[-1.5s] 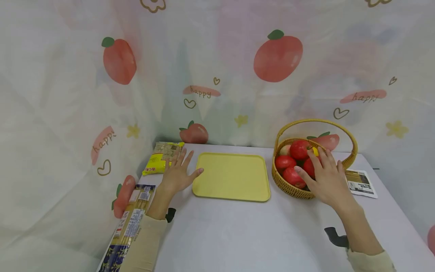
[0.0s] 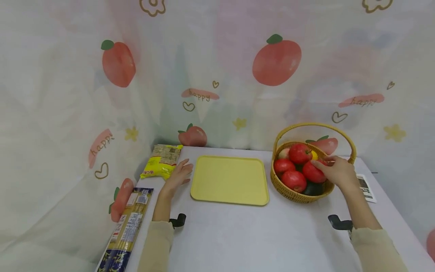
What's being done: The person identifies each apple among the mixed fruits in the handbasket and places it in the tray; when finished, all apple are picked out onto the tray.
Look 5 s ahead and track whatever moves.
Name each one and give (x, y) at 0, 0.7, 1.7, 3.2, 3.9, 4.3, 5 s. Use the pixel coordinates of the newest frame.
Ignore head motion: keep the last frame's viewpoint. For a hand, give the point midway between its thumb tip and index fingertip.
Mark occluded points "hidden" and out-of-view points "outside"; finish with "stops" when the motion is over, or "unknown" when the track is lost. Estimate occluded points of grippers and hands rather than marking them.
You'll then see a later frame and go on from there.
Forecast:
red apple: (314, 172) (318, 176) (318, 175) (261, 154) (241, 151) (230, 151) (216, 155)
left hand: (199, 162) (200, 169) (200, 173) stops
right hand: (328, 161) (328, 167) (329, 168) (274, 151) (255, 148) (242, 147) (227, 151)

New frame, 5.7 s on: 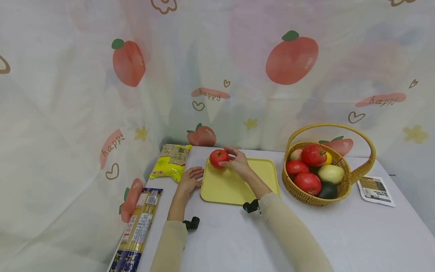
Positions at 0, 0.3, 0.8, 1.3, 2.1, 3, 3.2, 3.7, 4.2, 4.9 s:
right hand: (230, 155) (228, 158) (231, 159) (244, 149) (279, 137) (319, 136) (324, 138) (331, 144) (328, 149) (321, 147)

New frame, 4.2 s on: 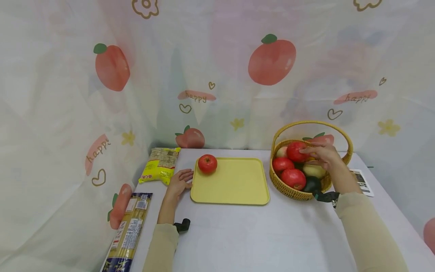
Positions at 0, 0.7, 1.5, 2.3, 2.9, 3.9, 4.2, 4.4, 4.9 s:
red apple: (298, 152) (293, 149) (293, 149) (283, 152) (265, 153) (241, 157) (237, 160) (235, 162) (233, 163)
right hand: (311, 146) (304, 143) (304, 142) (295, 145) (276, 145) (251, 151) (246, 154) (245, 154) (242, 156)

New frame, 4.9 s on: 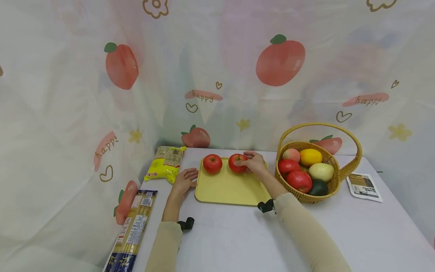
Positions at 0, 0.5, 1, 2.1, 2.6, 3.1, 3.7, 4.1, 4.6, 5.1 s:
red apple: (298, 181) (298, 181) (298, 181) (298, 181) (300, 182) (300, 182) (302, 181) (305, 178) (300, 171) (286, 164)
right hand: (247, 157) (250, 155) (261, 147) (299, 157) (307, 168) (303, 169) (309, 168) (313, 163) (310, 157) (296, 153)

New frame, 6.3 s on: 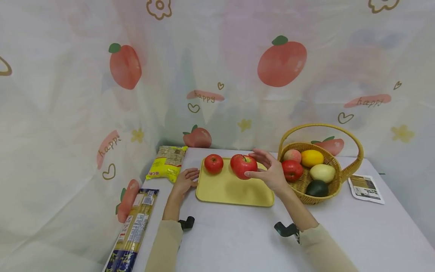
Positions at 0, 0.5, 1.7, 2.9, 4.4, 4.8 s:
red apple: (245, 167) (235, 169) (214, 181) (213, 185) stops
right hand: (257, 161) (245, 164) (224, 174) (241, 159) (289, 143) (294, 149)

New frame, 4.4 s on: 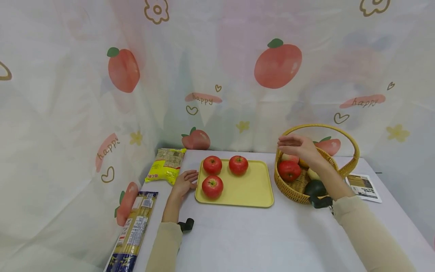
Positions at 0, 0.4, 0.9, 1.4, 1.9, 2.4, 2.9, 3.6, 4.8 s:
red apple: (289, 171) (289, 171) (289, 171) (289, 170) (290, 171) (291, 167) (291, 162) (278, 163) (249, 177)
right hand: (287, 144) (292, 149) (293, 162) (292, 164) (293, 163) (301, 156) (304, 153) (292, 155) (260, 168)

